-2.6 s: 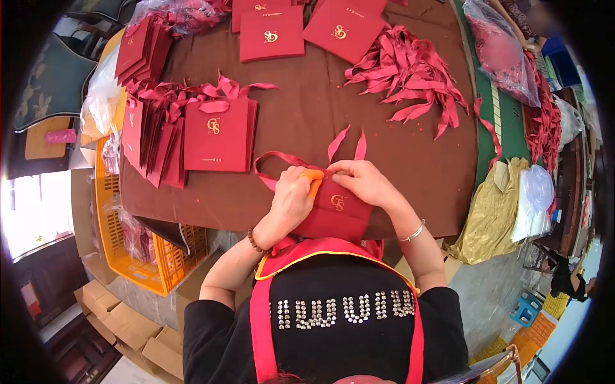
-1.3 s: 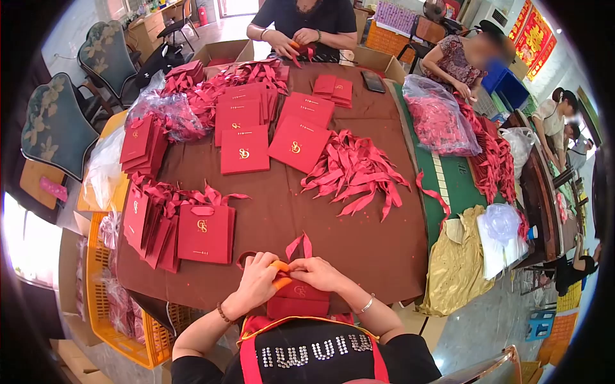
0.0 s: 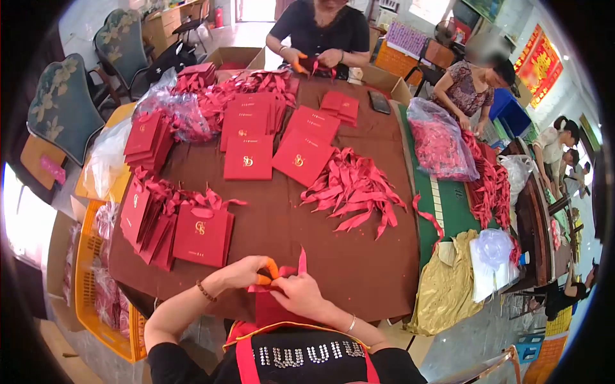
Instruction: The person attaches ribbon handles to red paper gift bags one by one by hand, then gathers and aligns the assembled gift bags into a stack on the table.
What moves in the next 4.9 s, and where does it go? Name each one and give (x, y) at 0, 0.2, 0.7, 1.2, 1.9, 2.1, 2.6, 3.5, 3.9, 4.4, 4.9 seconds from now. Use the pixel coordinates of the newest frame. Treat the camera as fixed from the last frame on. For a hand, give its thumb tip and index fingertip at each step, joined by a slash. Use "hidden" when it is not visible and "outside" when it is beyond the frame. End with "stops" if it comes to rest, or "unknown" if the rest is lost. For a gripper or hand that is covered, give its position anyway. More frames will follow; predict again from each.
red gift bag with ribbon handles: (279, 305) (277, 302) (274, 305) (278, 307) (286, 309) (294, 307) (306, 296) (283, 301) stops
left hand: (269, 282)/(274, 278) (265, 280)/(271, 280) (257, 289)/(264, 290) (266, 283)/(276, 282) (271, 272)/(275, 265) (264, 296)/(266, 267) (219, 292)/(231, 263) (281, 291)/(282, 286) (280, 292)/(282, 286) (271, 283)/(271, 275) (288, 296)/(288, 292)
right hand: (273, 293)/(274, 286) (270, 292)/(270, 287) (266, 294)/(265, 290) (266, 297)/(267, 291) (276, 296)/(278, 285) (285, 285)/(289, 275) (292, 273)/(296, 259) (301, 299)/(303, 283) (307, 292)/(309, 288) stops

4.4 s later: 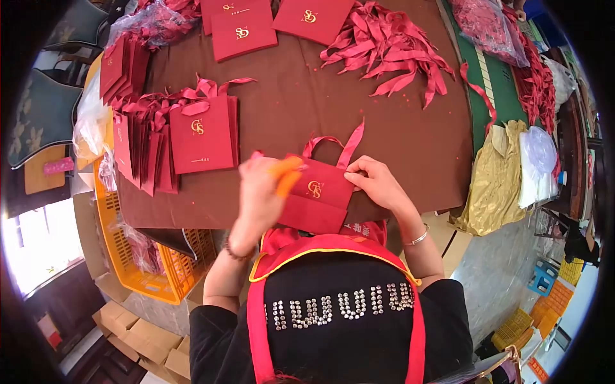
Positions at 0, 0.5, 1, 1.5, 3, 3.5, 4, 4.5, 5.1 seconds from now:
red gift bag with ribbon handles: (315, 195) (315, 198) (313, 200) (317, 204) (313, 193) (356, 179) (348, 190) (343, 186) (343, 194)
left hand: (297, 176)/(296, 164) (322, 189)/(322, 183) (323, 191)/(323, 188) (322, 184)/(321, 172) (284, 122)/(287, 105) (323, 163)/(325, 129) (340, 187)/(349, 174) (322, 77)/(320, 53) (466, 155)/(451, 157)
right hand: (346, 175)/(348, 176) (345, 178)/(346, 178) (340, 184)/(340, 180) (343, 191)/(339, 183) (344, 182)/(345, 173) (383, 163)/(384, 150) (368, 168)/(368, 152) (367, 170)/(366, 157) (364, 173)/(362, 158)

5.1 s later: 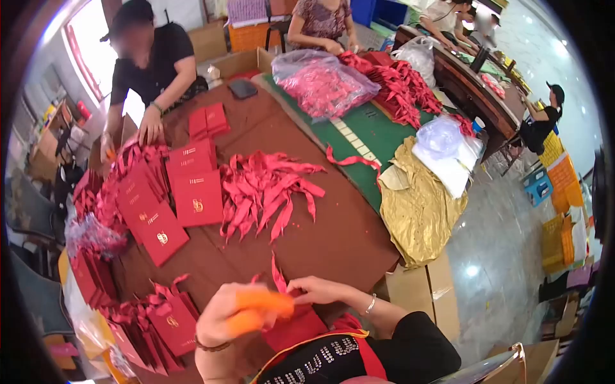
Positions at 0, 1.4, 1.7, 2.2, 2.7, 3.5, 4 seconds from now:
red gift bag with ribbon handles: (288, 324) (273, 341) (268, 344) (271, 345) (272, 339) (264, 328) (244, 318)
left hand: (270, 315)/(278, 309) (239, 329)/(234, 318) (225, 320)/(223, 314) (252, 314)/(251, 314) (234, 282)/(229, 270) (251, 347)/(236, 327) (224, 358)/(222, 337)
right hand: (294, 303)/(287, 293) (274, 326)/(269, 321) (272, 336)/(266, 327) (272, 338)/(261, 320) (273, 334)/(256, 290) (265, 306)/(259, 291) (251, 293)/(250, 286)

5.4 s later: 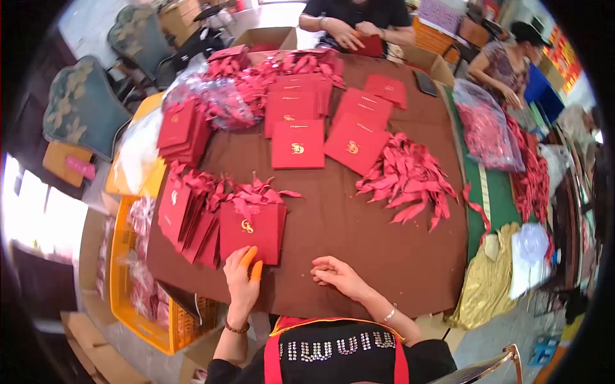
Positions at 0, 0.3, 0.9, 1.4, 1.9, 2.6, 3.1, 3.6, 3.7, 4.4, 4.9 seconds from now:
red gift bag with ribbon handles: (249, 233) (250, 232) (250, 232) (269, 231) hidden hidden hidden hidden hidden hidden hidden
stack of red gift bags: (253, 236) (253, 236) (252, 232) (269, 228) (298, 211) (327, 231) (316, 222) (304, 234) (302, 235) (144, 232) (174, 208)
left hand: (255, 264)/(250, 249) (236, 263)/(218, 249) (243, 255)/(218, 241) (252, 250)/(220, 232) (272, 223)/(262, 205) (313, 257)/(287, 208) (304, 233)/(302, 216) (301, 239)/(286, 214) (284, 233)/(284, 222) (141, 237)/(135, 223) (172, 213)/(161, 218)
right hand: (317, 273)/(311, 266) (314, 265)/(308, 254) (278, 235)/(286, 217) (284, 231)/(285, 212) (320, 228)/(361, 192) (367, 209)/(348, 194) (367, 210)/(364, 187) (316, 245)/(332, 198) (315, 236)/(332, 199) (239, 230)/(235, 213) (166, 204)/(168, 169)

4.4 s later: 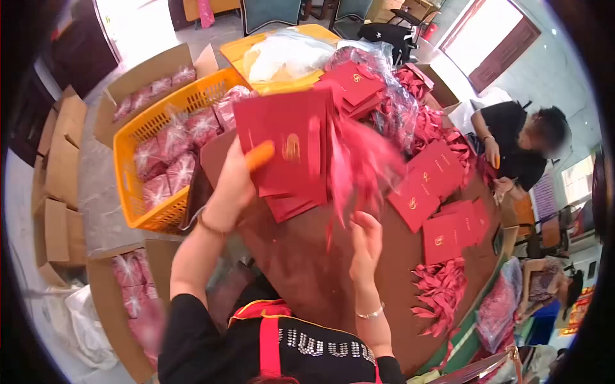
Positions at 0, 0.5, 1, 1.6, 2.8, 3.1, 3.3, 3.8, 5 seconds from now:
stack of red gift bags: (283, 142) (293, 140) (299, 141) (290, 183) (404, 251) (404, 248) (397, 240) (398, 248) (401, 246)
left hand: (281, 145)/(280, 123) (283, 139)/(263, 128) (290, 135)/(262, 120) (288, 167)/(278, 132) (385, 249)/(412, 225) (385, 255)/(410, 225) (378, 255)/(412, 211) (384, 259)/(420, 213) (384, 257)/(418, 205)
right hand: (359, 231)/(364, 214) (302, 135)/(332, 112) (312, 145)/(322, 130) (307, 185)/(328, 155) (344, 296)/(347, 282) (393, 258)/(419, 229) (393, 249)/(420, 222) (412, 233)/(424, 212) (421, 256)/(422, 249)

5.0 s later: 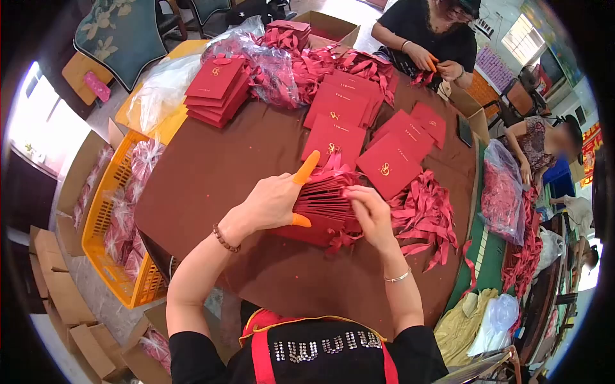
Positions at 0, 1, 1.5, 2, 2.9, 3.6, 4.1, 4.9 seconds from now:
stack of red gift bags: (320, 204) (322, 205) (319, 208) (324, 208) (302, 199) (318, 206) (321, 203) (324, 214)
left hand: (307, 226)/(310, 155) (306, 226)/(319, 166) (304, 224)/(317, 168) (306, 227)/(322, 174) (276, 224)/(266, 137) (306, 220)/(286, 166) (292, 178)/(296, 166) (312, 237)/(290, 173)
right hand: (353, 202)/(351, 194) (349, 194)/(343, 192) (349, 193)/(336, 192) (353, 200)/(360, 203) (324, 219)/(331, 166) (329, 231)/(352, 170) (333, 229)/(355, 173) (337, 235)/(349, 189)

